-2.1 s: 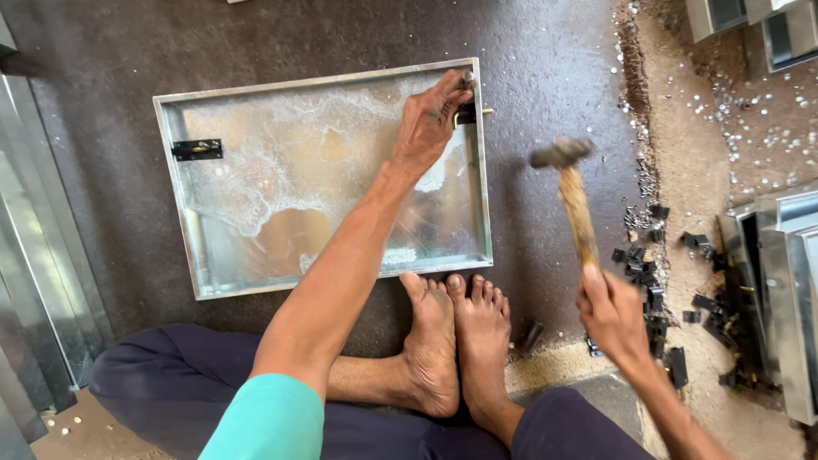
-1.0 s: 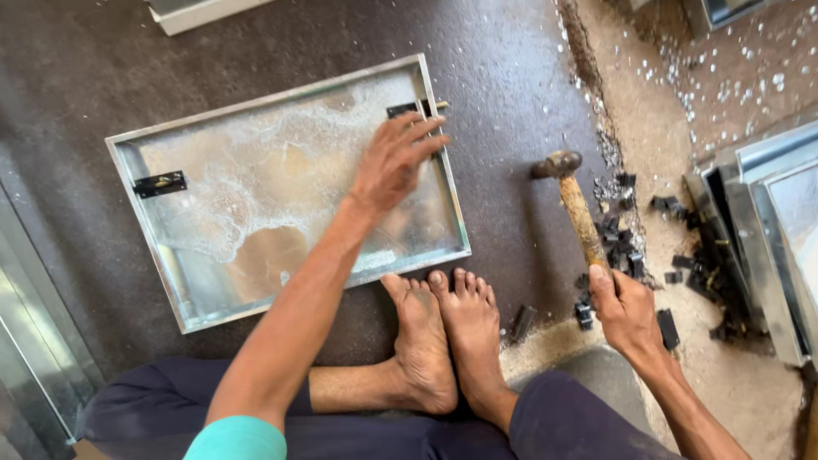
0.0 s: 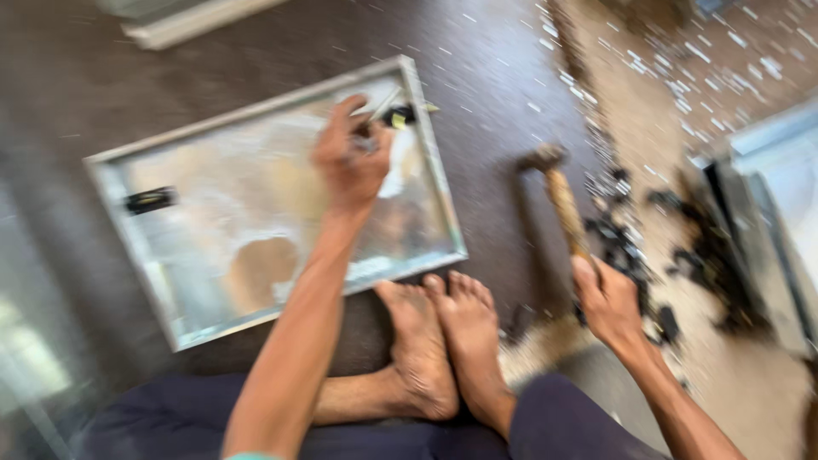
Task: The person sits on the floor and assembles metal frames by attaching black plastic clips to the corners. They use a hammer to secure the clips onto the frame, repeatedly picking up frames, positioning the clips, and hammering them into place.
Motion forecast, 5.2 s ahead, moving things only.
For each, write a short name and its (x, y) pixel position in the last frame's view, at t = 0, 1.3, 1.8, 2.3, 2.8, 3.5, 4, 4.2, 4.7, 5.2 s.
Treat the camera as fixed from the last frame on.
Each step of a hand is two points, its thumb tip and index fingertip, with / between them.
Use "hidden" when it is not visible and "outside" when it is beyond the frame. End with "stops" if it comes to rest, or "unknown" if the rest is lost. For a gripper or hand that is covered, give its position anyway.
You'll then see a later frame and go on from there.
wooden-handled hammer: (565, 211) (558, 211) (475, 116) (478, 145) (553, 288) (553, 288) (553, 288) (553, 288) (553, 288) (544, 269)
metal tray with two latches: (281, 204) (281, 204) (281, 204) (281, 204) (281, 204) (281, 204) (278, 201) (272, 217) (216, 175) (280, 208)
slim silver punch: (385, 102) (615, 236) stops
left hand: (374, 124)/(364, 99) (395, 80)/(394, 49) (386, 78)/(393, 49) (394, 77)/(390, 70) (400, 115)/(388, 109) (400, 108)/(385, 101) (342, 302)/(328, 290) (324, 315)/(308, 308) (232, 210)/(213, 227) (353, 299)/(337, 299)
right hand: (580, 260)/(581, 285) (569, 261)/(566, 288) (507, 169)/(513, 202) (501, 201)/(513, 225) (597, 270)/(601, 269) (589, 58)/(596, 63) (568, 60)/(573, 55) (561, 109)/(554, 115) (410, 136)/(405, 118) (544, 307)/(570, 294)

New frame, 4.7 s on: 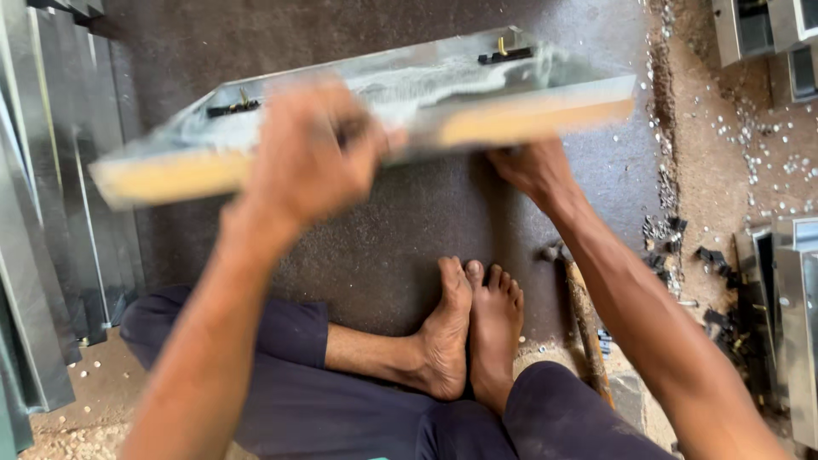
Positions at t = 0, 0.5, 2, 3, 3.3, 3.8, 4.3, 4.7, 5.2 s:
wooden-handled hammer: (584, 313) (582, 302) (542, 148) (572, 125) (539, 134) (647, 117) (597, 215) (590, 217) (578, 230)
metal tray with two latches: (371, 115) (378, 172) (384, 151) (388, 151) (388, 145) (384, 147) (373, 161) (378, 152) (389, 147)
left hand: (389, 139)/(366, 148) (414, 269)/(399, 265) (486, 86)/(463, 41) (483, 87)/(461, 27) (482, 80)/(466, 16) (483, 86)/(464, 16) (487, 88)/(469, 63) (453, 93)/(432, 81) (255, 152)/(273, 157)
right hand: (503, 148)/(503, 132) (577, 334)/(603, 330) (547, 199)/(542, 232) (572, 193)/(558, 217) (551, 192)/(545, 229) (561, 209)/(551, 231) (611, 272)/(611, 292) (593, 258)/(611, 243) (495, 236)/(485, 223)

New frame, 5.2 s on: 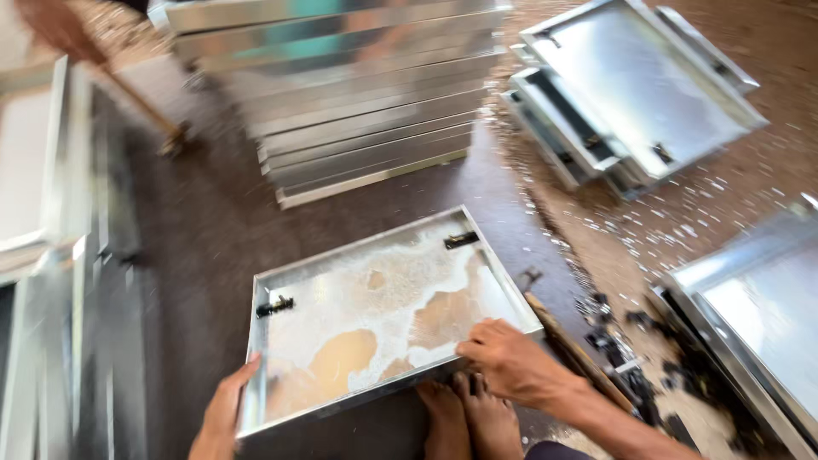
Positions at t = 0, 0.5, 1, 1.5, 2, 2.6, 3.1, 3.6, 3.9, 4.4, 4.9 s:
metal tray with two latches: (377, 319) (730, 86) (713, 38) hidden hidden hidden hidden hidden hidden hidden hidden
shallow galvanized metal tray: (760, 313) (760, 313) (760, 313) (760, 313) (760, 313) (760, 313) (620, 232) (468, 144) (385, 255) (320, 274) (282, 320)
left hand: (260, 356)/(275, 357) (577, 193)/(564, 174) (515, 245)/(511, 235) (331, 292)/(256, 231) outside/(379, 408) (315, 439)/(210, 322) (359, 334)/(365, 293) (343, 339)/(305, 293) (285, 361)/(296, 332) (379, 338)/(350, 313) (353, 388)/(327, 390)
right hand: (483, 367)/(471, 359) (652, 229)/(660, 207) (663, 141)/(658, 146) (587, 287)/(593, 295) (440, 256)/(439, 231) (541, 266)/(555, 240) (509, 202)/(519, 168) (536, 187)/(545, 157) (537, 242)/(547, 216) (590, 322)/(596, 310) (630, 361)/(634, 349)

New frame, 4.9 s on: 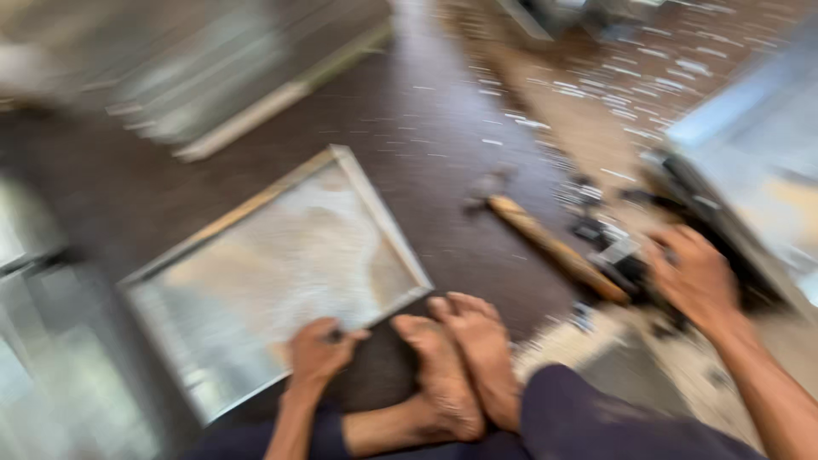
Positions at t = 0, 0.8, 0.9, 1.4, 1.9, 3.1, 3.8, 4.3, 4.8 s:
wooden-handled hammer: (543, 240) (543, 240) (543, 240) (543, 240) (543, 240) (543, 240) (543, 240) (543, 240) (512, 212)
shallow galvanized metal tray: (279, 281) (249, 287) (249, 287) (249, 287) (249, 287) (249, 287) (234, 237) (268, 237) (268, 237)
black latch with brass bolt: hidden hidden hidden (337, 241) (312, 212) (350, 224) (349, 213) (363, 193) (363, 203)
left hand: (364, 333)/(340, 339) (102, 41)/outside (201, 127)/(149, 66) (344, 258)/(339, 236) (320, 238)/(314, 226) (360, 243)/(363, 227) (370, 234)/(363, 225) (386, 215)/(378, 209) (386, 218)/(377, 215)
right hand: (648, 250)/(653, 236) (434, 308)/(434, 277) (431, 297)/(432, 269) (536, 188)/(535, 173) (519, 121)/(524, 124) (405, 246)/(403, 239) (382, 227)/(396, 225) (425, 213)/(433, 202) (545, 254)/(551, 251)

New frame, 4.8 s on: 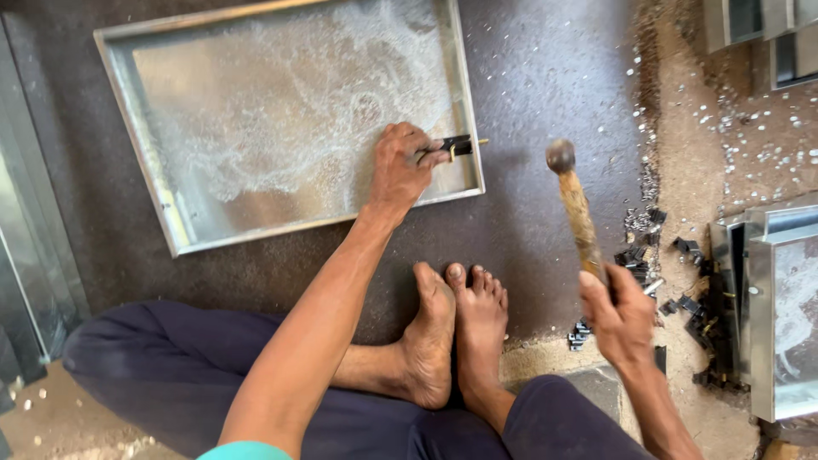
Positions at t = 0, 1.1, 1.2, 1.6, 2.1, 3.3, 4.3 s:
wooden-handled hammer: (579, 220) (792, 210) outside (800, 310) (605, 231) (590, 248) (574, 244)
short thick steel punch: hidden hidden hidden hidden (445, 111) (463, 154) (452, 114)
left hand: (446, 157)/(438, 148) (509, 193)/(513, 184) (604, 259)/(609, 243) (648, 289)/(648, 283) (451, 124)/(458, 108) (463, 165)/(474, 153) (444, 126)/(456, 95)
right hand: (588, 279)/(589, 276) (761, 296)/(707, 310) (810, 325)/(744, 325) (779, 352)/(718, 350) (601, 289)/(582, 317) (587, 291)/(587, 317) (571, 291)/(560, 317)

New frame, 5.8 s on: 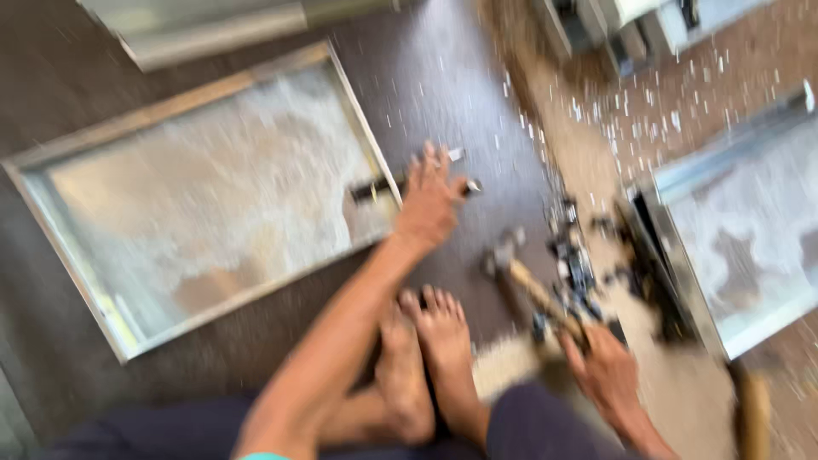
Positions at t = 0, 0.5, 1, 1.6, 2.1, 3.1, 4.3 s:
wooden-handled hammer: (539, 296) (581, 317) (581, 317) (571, 296) (562, 279) (469, 220) (484, 211)
shallow galvanized metal tray: (211, 198) (211, 198) (277, 210) (246, 199) (240, 199) (255, 192) (264, 195)
black latch with brass bolt: (372, 189) (426, 188) (395, 171) stops
slim silver punch: (449, 156) (529, 216) stops
short thick steel punch: (470, 188) (512, 233) stops
left hand: (453, 189)/(459, 172) (415, 194)/(403, 181) (389, 262)/(362, 245) (386, 232)/(367, 233) (387, 237)/(373, 227) (388, 236)/(377, 230) (377, 168)/(369, 169)
right hand: (564, 335)/(579, 331) (581, 200)/(589, 194) (508, 280)/(503, 269) (483, 245)/(487, 229) (591, 333)/(601, 325) (485, 264)/(496, 291) (497, 270)/(501, 290)

